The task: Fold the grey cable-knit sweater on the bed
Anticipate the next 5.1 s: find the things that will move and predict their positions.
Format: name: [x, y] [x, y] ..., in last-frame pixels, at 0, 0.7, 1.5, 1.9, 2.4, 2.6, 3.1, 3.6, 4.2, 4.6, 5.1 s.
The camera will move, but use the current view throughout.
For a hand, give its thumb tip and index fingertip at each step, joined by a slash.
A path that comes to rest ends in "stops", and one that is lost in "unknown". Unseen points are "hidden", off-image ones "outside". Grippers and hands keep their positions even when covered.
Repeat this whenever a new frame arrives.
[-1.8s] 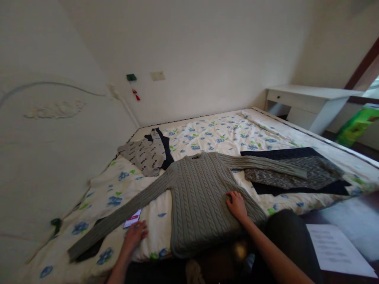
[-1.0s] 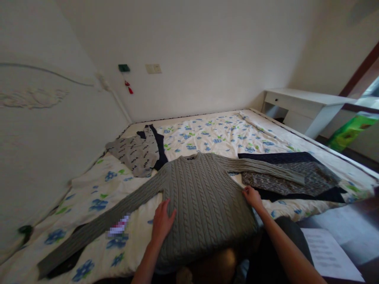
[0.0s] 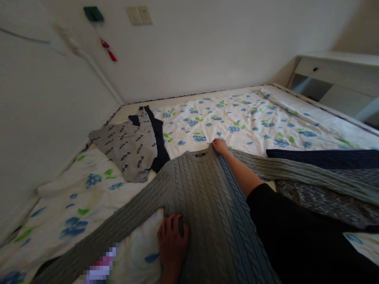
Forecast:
grey cable-knit sweater: [210, 215] [220, 214] [219, 207] [221, 211] [220, 212] [223, 214] [225, 225] [218, 215] [218, 215] [218, 215] [217, 208]
left hand: [183, 224]/[181, 216] [182, 223]/[181, 215] [183, 219]/[180, 211] [179, 215]/[178, 209] [174, 262]/[174, 240] [171, 276]/[172, 251] outside/[172, 257] outside/[173, 258] [171, 282]/[175, 254] [172, 238]/[174, 239] [175, 211]/[182, 195]
right hand: [213, 144]/[214, 144] [243, 149]/[245, 151] [318, 181]/[319, 175] [354, 182]/[352, 174] [378, 180]/outside outside [240, 156]/[238, 135] [244, 233]/[238, 214] [267, 227]/[264, 207] [271, 217]/[264, 205] [259, 186]/[252, 178]

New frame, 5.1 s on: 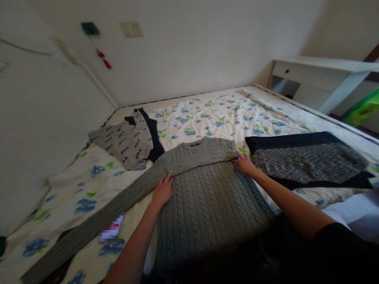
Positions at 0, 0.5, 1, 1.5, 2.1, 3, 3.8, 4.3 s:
left hand: [168, 189]/[174, 178] [169, 189]/[171, 180] [170, 188]/[171, 180] [171, 191]/[173, 184] [126, 211]/[127, 204] [69, 160]/[74, 149] [168, 191]/[172, 183] [167, 191]/[172, 184]
right hand: [236, 166]/[231, 161] [238, 164]/[236, 158] [236, 162]/[237, 156] [235, 166]/[233, 163] [232, 171]/[228, 166] [233, 174]/[228, 170] [238, 158]/[237, 155] [236, 156]/[236, 157]

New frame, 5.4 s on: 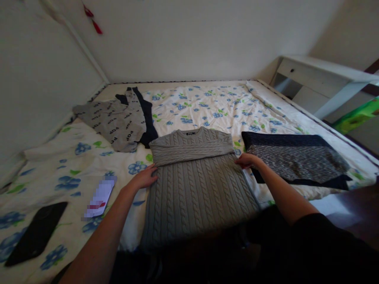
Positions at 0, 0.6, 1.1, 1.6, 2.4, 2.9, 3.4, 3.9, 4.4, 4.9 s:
grey cable-knit sweater: [195, 175] [196, 177] [197, 177] [196, 177] [196, 177] [193, 176] [198, 193] [194, 195] [199, 198] [199, 201]
right hand: [233, 164]/[238, 165] [237, 177]/[246, 179] [244, 193]/[251, 191] [235, 168]/[239, 168] [230, 142]/[233, 143] [219, 132]/[221, 129] unknown

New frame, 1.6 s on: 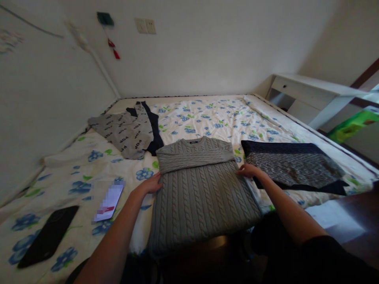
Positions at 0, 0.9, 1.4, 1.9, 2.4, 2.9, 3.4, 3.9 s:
grey cable-knit sweater: [200, 183] [199, 183] [197, 182] [202, 198] [199, 199] [204, 201] [204, 203] [201, 201]
right hand: [237, 174]/[241, 174] [232, 149]/[234, 151] [221, 140]/[223, 138] unknown

